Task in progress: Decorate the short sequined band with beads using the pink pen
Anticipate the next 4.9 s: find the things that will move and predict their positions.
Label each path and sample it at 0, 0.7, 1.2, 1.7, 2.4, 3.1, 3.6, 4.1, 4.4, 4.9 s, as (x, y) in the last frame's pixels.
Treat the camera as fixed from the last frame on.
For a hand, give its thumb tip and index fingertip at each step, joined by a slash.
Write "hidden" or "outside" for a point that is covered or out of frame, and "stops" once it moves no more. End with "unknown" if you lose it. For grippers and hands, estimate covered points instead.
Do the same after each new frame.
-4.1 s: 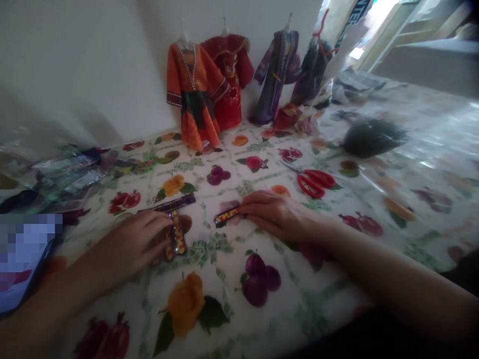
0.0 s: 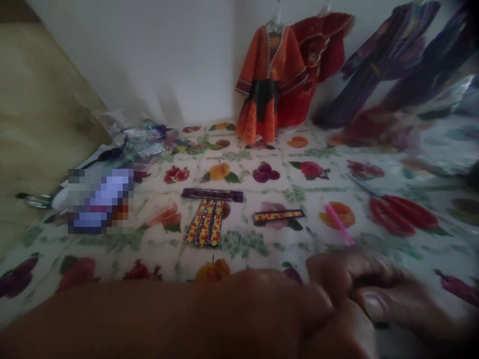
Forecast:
thin roll of white tape: hidden (315, 258) (302, 256) (302, 261) (303, 262) (324, 277) (305, 261) (304, 265) (299, 265) (298, 260)
right hand: (361, 301)/(357, 327) (331, 262)/(323, 262) (314, 261)/(318, 265) (310, 263)/(305, 262) (313, 262)/(306, 263) (339, 275)/(324, 274) (317, 269)/(305, 257) (316, 267)/(307, 262) (309, 268)/(302, 263) (307, 261)/(296, 253)

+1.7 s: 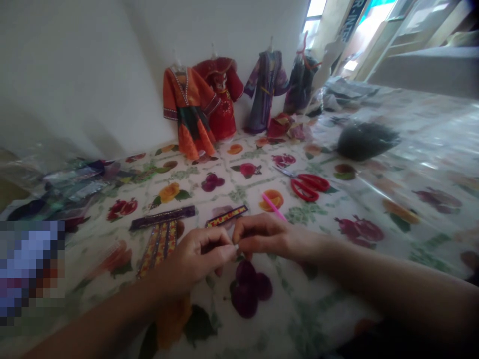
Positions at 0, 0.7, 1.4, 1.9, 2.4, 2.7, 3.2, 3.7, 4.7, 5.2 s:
thin roll of white tape: (236, 250) (236, 251) (241, 257) (235, 250) (236, 254) (234, 255) (233, 251) (233, 251) (240, 264) (239, 256)
left hand: (237, 249)/(231, 263) (236, 251)/(230, 262) (232, 259)/(227, 278) (234, 247)/(227, 262) (231, 251)/(228, 267) (228, 253)/(223, 268) (231, 251)/(220, 267) (237, 241)/(228, 254) (247, 258)/(242, 268) (238, 255)/(242, 238)
right hand: (240, 250)/(239, 251) (240, 248)/(240, 251) (253, 251)/(247, 255) (242, 253)/(237, 247) (244, 251)/(239, 250) (240, 254)/(237, 253) (237, 250)/(232, 245) (236, 254)/(237, 244) (247, 239)/(249, 237) (245, 242)/(247, 239)

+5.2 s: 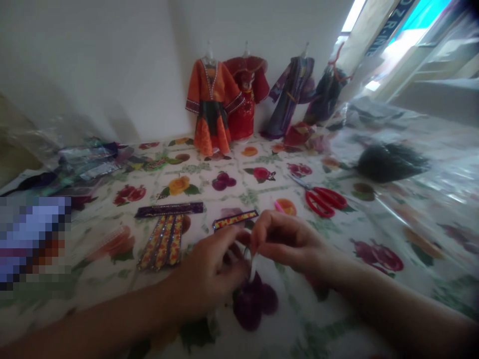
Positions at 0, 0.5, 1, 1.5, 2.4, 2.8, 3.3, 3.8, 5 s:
short yellow sequined band with dark edges: (235, 219) (235, 219) (235, 219) (233, 220) (229, 221) (233, 219) (241, 226) (243, 232) (251, 251)
thin roll of white tape: (251, 263) (245, 246) (232, 245) (249, 230) (256, 219) (261, 228) (268, 236) (258, 241) (264, 251)
left hand: (248, 262)/(253, 244) (252, 253)/(247, 244) (239, 226)/(239, 228) (238, 228)/(247, 219) (218, 222)/(218, 218) (218, 225)/(216, 226) (234, 238)/(231, 234) (247, 244)/(242, 239) (253, 251)/(250, 246)
right hand: (260, 249)/(262, 246) (253, 252)/(255, 252) (257, 237)/(249, 218) (256, 237)/(247, 217) (260, 218)/(262, 225) (255, 222)/(256, 228) (257, 228)/(263, 235) (254, 236)/(258, 242) (253, 241)/(263, 248)

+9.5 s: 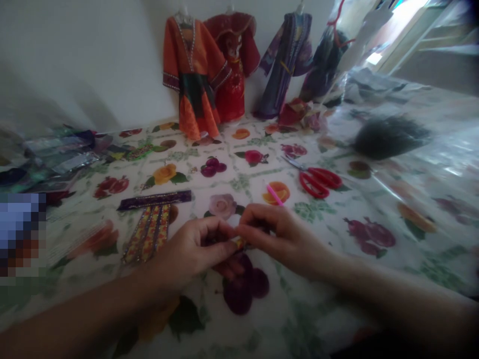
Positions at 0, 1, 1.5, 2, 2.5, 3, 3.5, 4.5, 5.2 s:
thin roll of white tape: hidden hidden hidden hidden hidden hidden (261, 231) (254, 236) (253, 238)
left hand: (246, 241)/(240, 242) (245, 242)/(242, 240) (244, 241)/(241, 238) (244, 243)/(238, 240) (235, 246)/(233, 244) (246, 247)/(241, 249) (244, 240)/(240, 244) (242, 242)/(235, 247) (244, 250)/(240, 252)
right hand: (233, 228)/(247, 242) (239, 230)/(247, 239) (237, 228)/(246, 238) (238, 233)/(247, 239) (238, 243)/(245, 247) (239, 237)/(244, 243) (245, 234)/(246, 241) (249, 241)/(248, 243) (251, 247)/(245, 247)

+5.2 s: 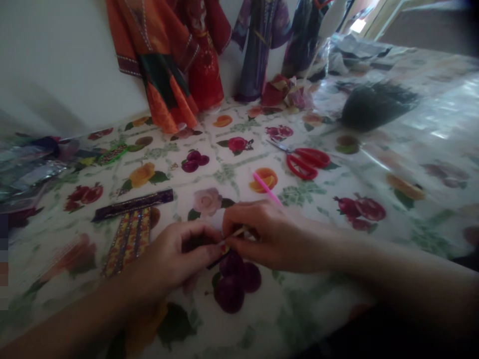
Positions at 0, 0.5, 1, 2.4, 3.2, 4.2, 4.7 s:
short yellow sequined band with dark edges: (223, 249) (221, 253) (223, 252) (222, 248) (220, 244) (228, 239) (222, 240)
thin roll of white tape: (239, 233) (236, 240) (243, 237) (245, 238) (252, 231) (253, 259) (241, 243)
left hand: (229, 247)/(228, 248) (232, 251)/(228, 256) (231, 248)/(225, 250) (228, 243)/(221, 250) (222, 247)/(215, 250) (223, 260)/(221, 263) (217, 258)/(212, 265)
right hand: (237, 243)/(230, 243) (235, 249)/(228, 250) (237, 244)/(236, 250) (237, 243)/(234, 247) (232, 242)/(232, 242) (252, 286)/(241, 267) (251, 251)/(240, 252)

